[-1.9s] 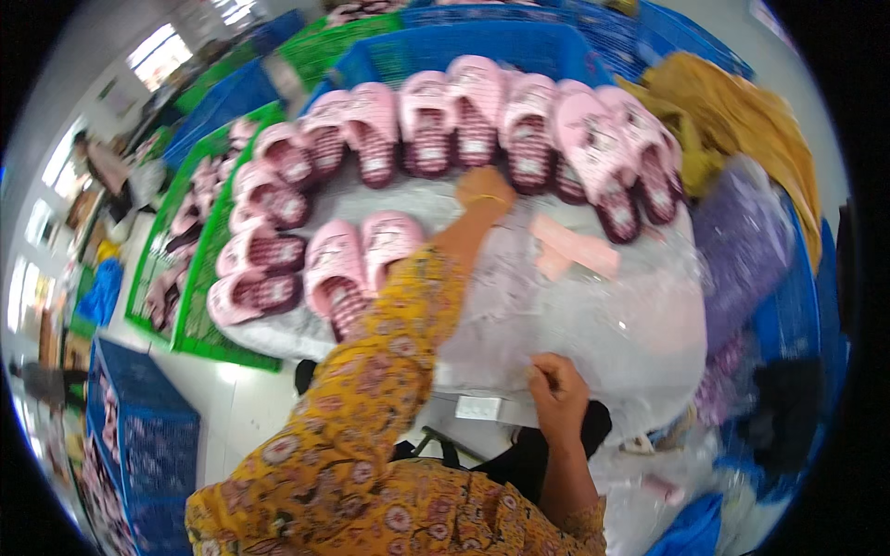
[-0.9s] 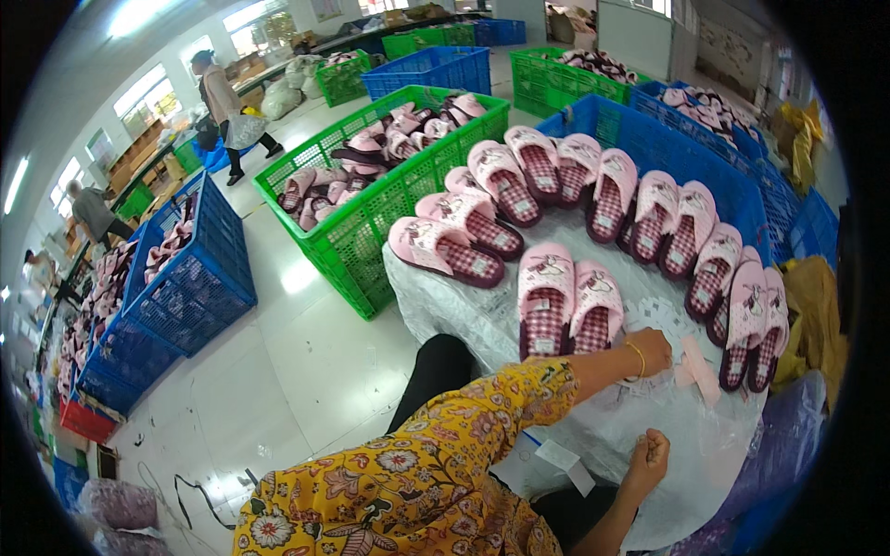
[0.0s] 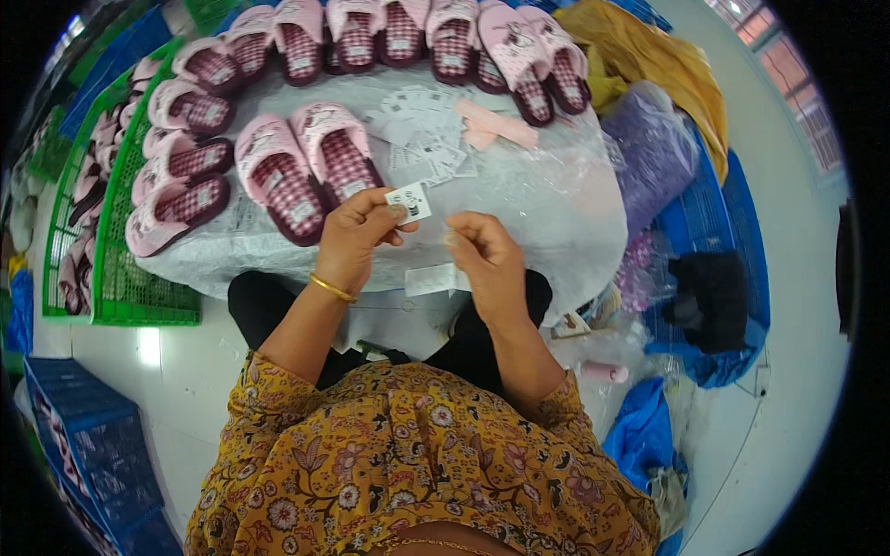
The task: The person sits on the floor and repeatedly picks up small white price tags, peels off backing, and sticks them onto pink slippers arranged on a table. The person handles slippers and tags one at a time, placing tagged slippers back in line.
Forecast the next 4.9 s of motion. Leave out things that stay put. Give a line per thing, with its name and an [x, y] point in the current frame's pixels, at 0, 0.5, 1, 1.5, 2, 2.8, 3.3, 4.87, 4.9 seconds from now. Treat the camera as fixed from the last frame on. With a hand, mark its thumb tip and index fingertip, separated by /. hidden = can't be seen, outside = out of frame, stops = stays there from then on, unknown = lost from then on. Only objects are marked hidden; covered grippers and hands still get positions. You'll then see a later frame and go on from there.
bunch of pink and white tags: [434, 279] [406, 280] [420, 285] [413, 294] [403, 285] [406, 295] [384, 319] [379, 269] [380, 269]
white printed tag: [407, 203] [413, 221] [412, 245] hidden hidden hidden hidden hidden hidden
left hand: [397, 209]/[402, 198] [403, 226]/[407, 215] [401, 231]/[411, 236] [420, 247]/[417, 247] [405, 241]/[405, 240] [404, 310]/[413, 251] [386, 296]/[402, 268] [366, 262]/[379, 253] [367, 264]/[381, 254]
right hand: [447, 240]/[450, 223] [432, 234]/[434, 216] [432, 246]/[432, 239] [432, 259]/[433, 251] [422, 256]/[424, 248] [413, 176]/[406, 162] [402, 152]/[392, 146] [401, 247]/[400, 239] [403, 241]/[404, 234]

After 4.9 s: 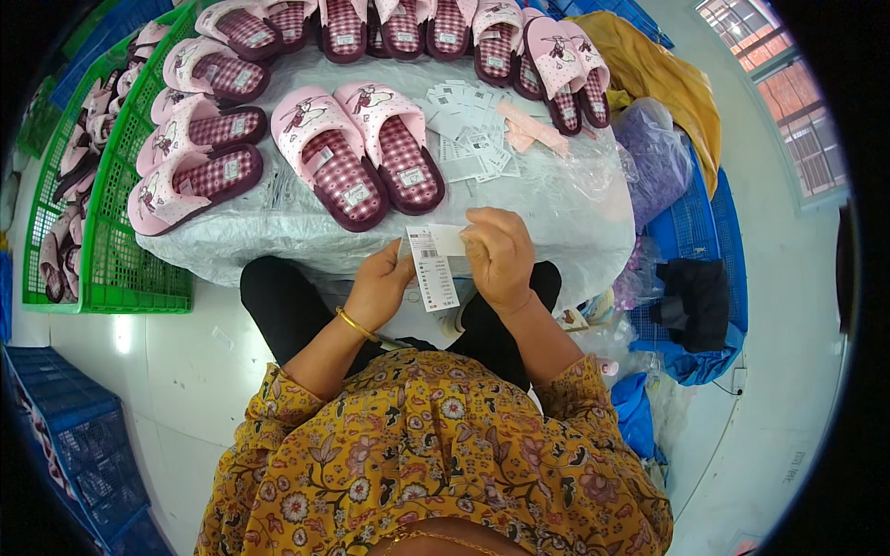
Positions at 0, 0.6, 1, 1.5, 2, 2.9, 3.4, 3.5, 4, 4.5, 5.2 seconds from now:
bunch of pink and white tags: [434, 261] [437, 268] [454, 279] [475, 246] [386, 267] [391, 265] stops
left hand: [415, 255]/[426, 245] [421, 256]/[438, 249] [438, 256]/[442, 240] [387, 259]/[393, 243] [380, 144]/[378, 140] [366, 151]/[379, 149] stops
right hand: [465, 234]/[473, 227] [466, 219]/[475, 213] [469, 252]/[470, 245] [496, 207]/[499, 194] [395, 163]/[405, 155] [383, 175]/[398, 158] stops

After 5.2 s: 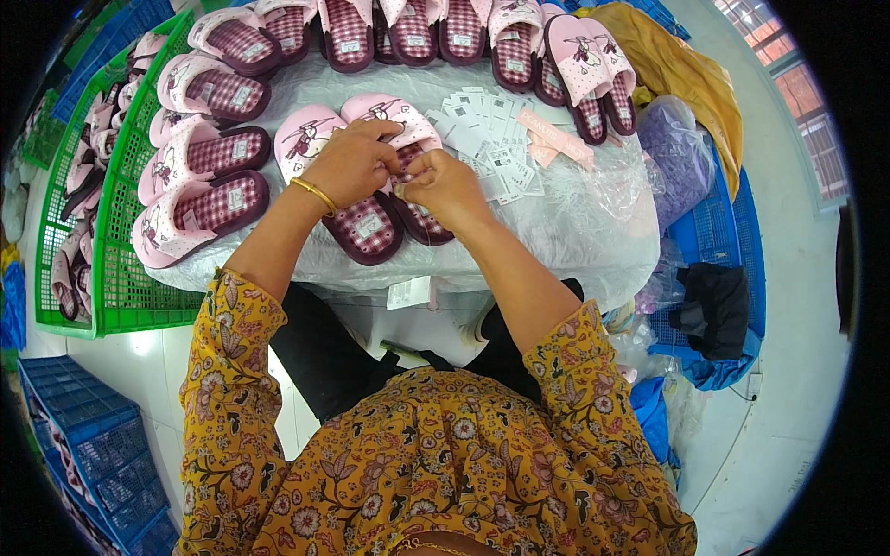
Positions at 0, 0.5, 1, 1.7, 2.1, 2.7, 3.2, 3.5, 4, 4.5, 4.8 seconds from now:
pair of pink slippers: [367, 181] [367, 181] [370, 183] [367, 184] [357, 179] [350, 178] [353, 181] [369, 185] [367, 186] [342, 170] [342, 170]
bunch of pink and white tags: [412, 292] [412, 291] [413, 289] [401, 299] [403, 301] [405, 301] [403, 300] [399, 298] [394, 284] [418, 247] [410, 238]
left hand: [381, 170]/[393, 167] [384, 169]/[391, 168] [384, 148]/[385, 148] [339, 172]/[350, 169] [342, 177]/[361, 167] [345, 177]/[363, 167] [349, 164]/[356, 162] [342, 151]/[336, 149] [341, 153]/[335, 147] [367, 165]/[367, 160] [381, 172]/[389, 172]
right hand: [398, 194]/[414, 177] [397, 191]/[413, 173] [400, 190]/[411, 173] [392, 177]/[390, 167] [373, 190]/[382, 162] [377, 186]/[386, 160] [372, 185]/[384, 159] [414, 253]/[417, 234] [405, 276]/[406, 268] [422, 218]/[421, 202] [415, 197]/[422, 175]

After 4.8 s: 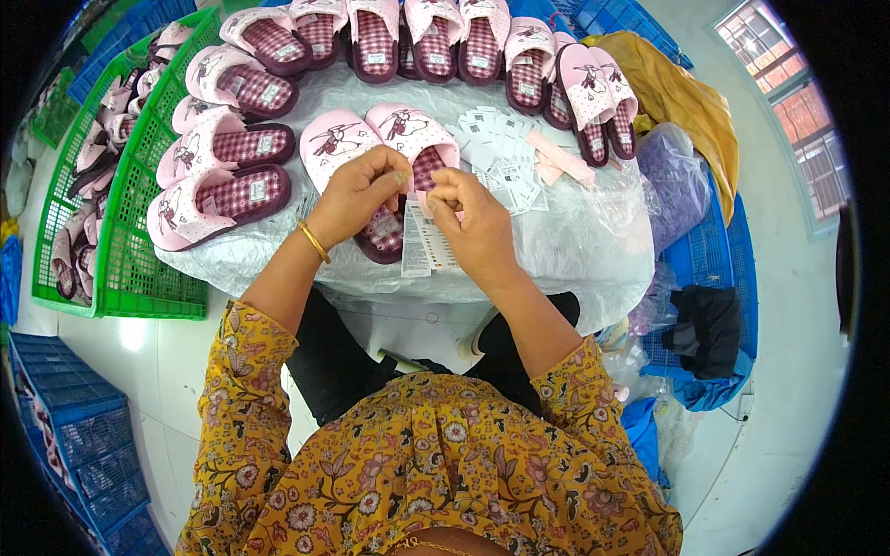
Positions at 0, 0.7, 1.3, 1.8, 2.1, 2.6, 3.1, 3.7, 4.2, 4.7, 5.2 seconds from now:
pair of pink slippers: [384, 160] [384, 160] [384, 160] [384, 160] [384, 160] [390, 157] outside hidden hidden hidden hidden
pair of pink slippers: [221, 178] [221, 178] [221, 178] [221, 178] [221, 178] [221, 178] [221, 178] [205, 182] [269, 172] [374, 185] [385, 178]
bunch of pink and white tags: [426, 240] [424, 244] [425, 247] [425, 246] [423, 231] [418, 236] outside hidden hidden hidden hidden
left hand: [403, 177]/[410, 178] [413, 200]/[418, 190] [413, 205]/[411, 197] [365, 182]/[371, 171] [326, 184]/[323, 179] [307, 180]/[305, 176] [306, 188]/[302, 179] [267, 223]/[260, 217] [223, 234]/[201, 219] [294, 167]/[289, 153] [281, 167]/[283, 156]
right hand: [433, 202]/[441, 182] [426, 203]/[433, 182] [423, 209]/[428, 180] [428, 206]/[434, 185] [430, 171]/[433, 146] [396, 167]/[401, 141] outside [248, 166]/[233, 120] [258, 175]/[237, 143] [414, 191]/[420, 162] [540, 164]/[551, 142]

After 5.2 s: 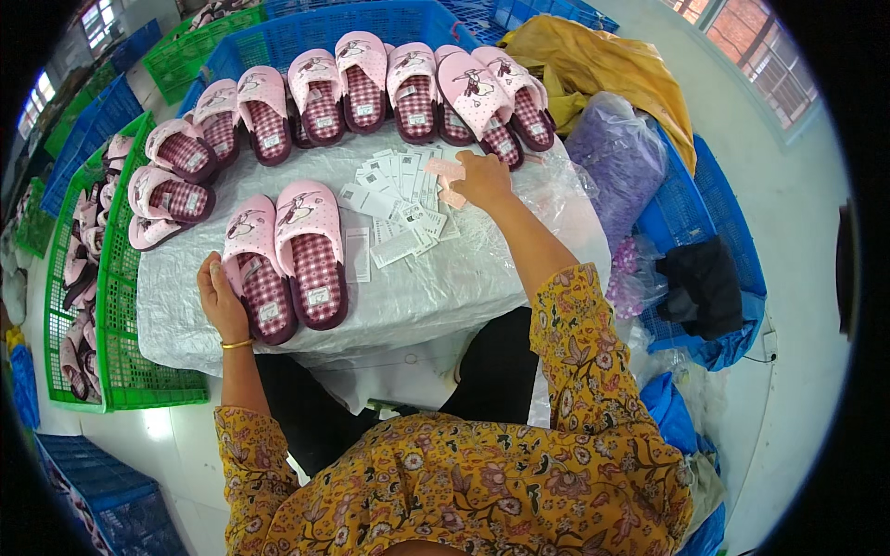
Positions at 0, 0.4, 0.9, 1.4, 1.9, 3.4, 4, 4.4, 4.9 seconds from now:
pink paper tag: [448, 172] [453, 182] [450, 185] [403, 209] [382, 230] [492, 214] [512, 218] [482, 256] [478, 276]
left hand: [214, 265]/[216, 254] [199, 270]/[200, 261] [284, 260]/[272, 238] [369, 200]/[373, 195] [360, 242]/[350, 229] [500, 198]/[504, 199] [509, 218]/[506, 211] [484, 265]/[482, 266] [475, 285]/[475, 285]
right hand: [455, 186]/[461, 160] [464, 167]/[465, 163] [450, 193]/[464, 185] [428, 227]/[447, 212] [420, 233]/[423, 221] [476, 260]/[476, 255] [448, 394]/[444, 386] [509, 276]/[518, 249] [494, 285]/[496, 268]

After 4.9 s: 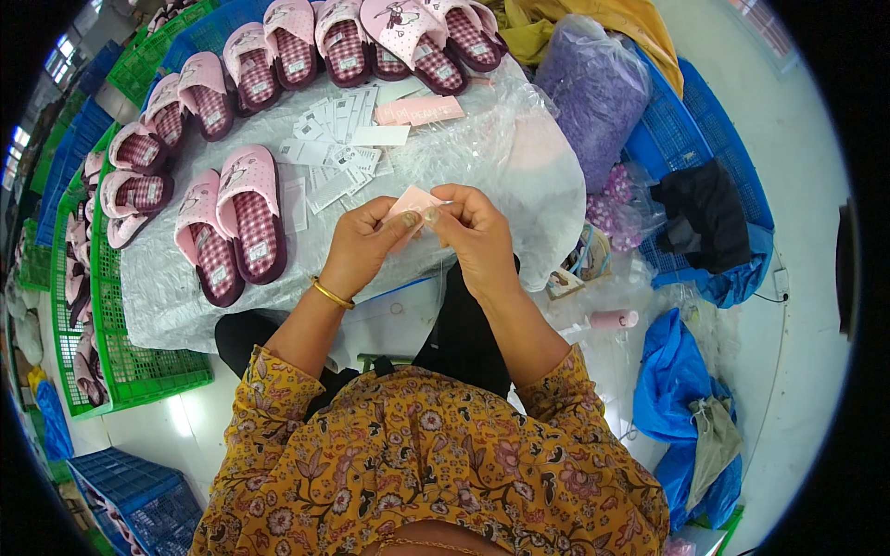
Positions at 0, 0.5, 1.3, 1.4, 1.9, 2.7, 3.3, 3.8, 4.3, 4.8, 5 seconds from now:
pink paper tag: [414, 207] [418, 226] hidden hidden hidden hidden [413, 298] [409, 296] [404, 294] stops
white printed tag: hidden hidden hidden hidden hidden [322, 147] [322, 155] [368, 253] [369, 264] [359, 280] [366, 284]
left hand: [412, 217]/[416, 217] [410, 241]/[417, 228] [417, 279]/[417, 287] [418, 285]/[416, 285] [385, 241]/[383, 231] [307, 146]/[313, 140] [280, 136]/[295, 119] [327, 210]/[341, 195] [341, 243]/[351, 231] [349, 248]/[355, 246] [355, 253]/[362, 250]
right hand: [429, 214]/[433, 196] [435, 227]/[438, 219] [425, 286]/[431, 276] [424, 289]/[431, 281] [414, 266]/[415, 261] [425, 249]/[424, 246] [432, 237]/[437, 233] [378, 233]/[376, 225] [379, 245]/[378, 233] stops

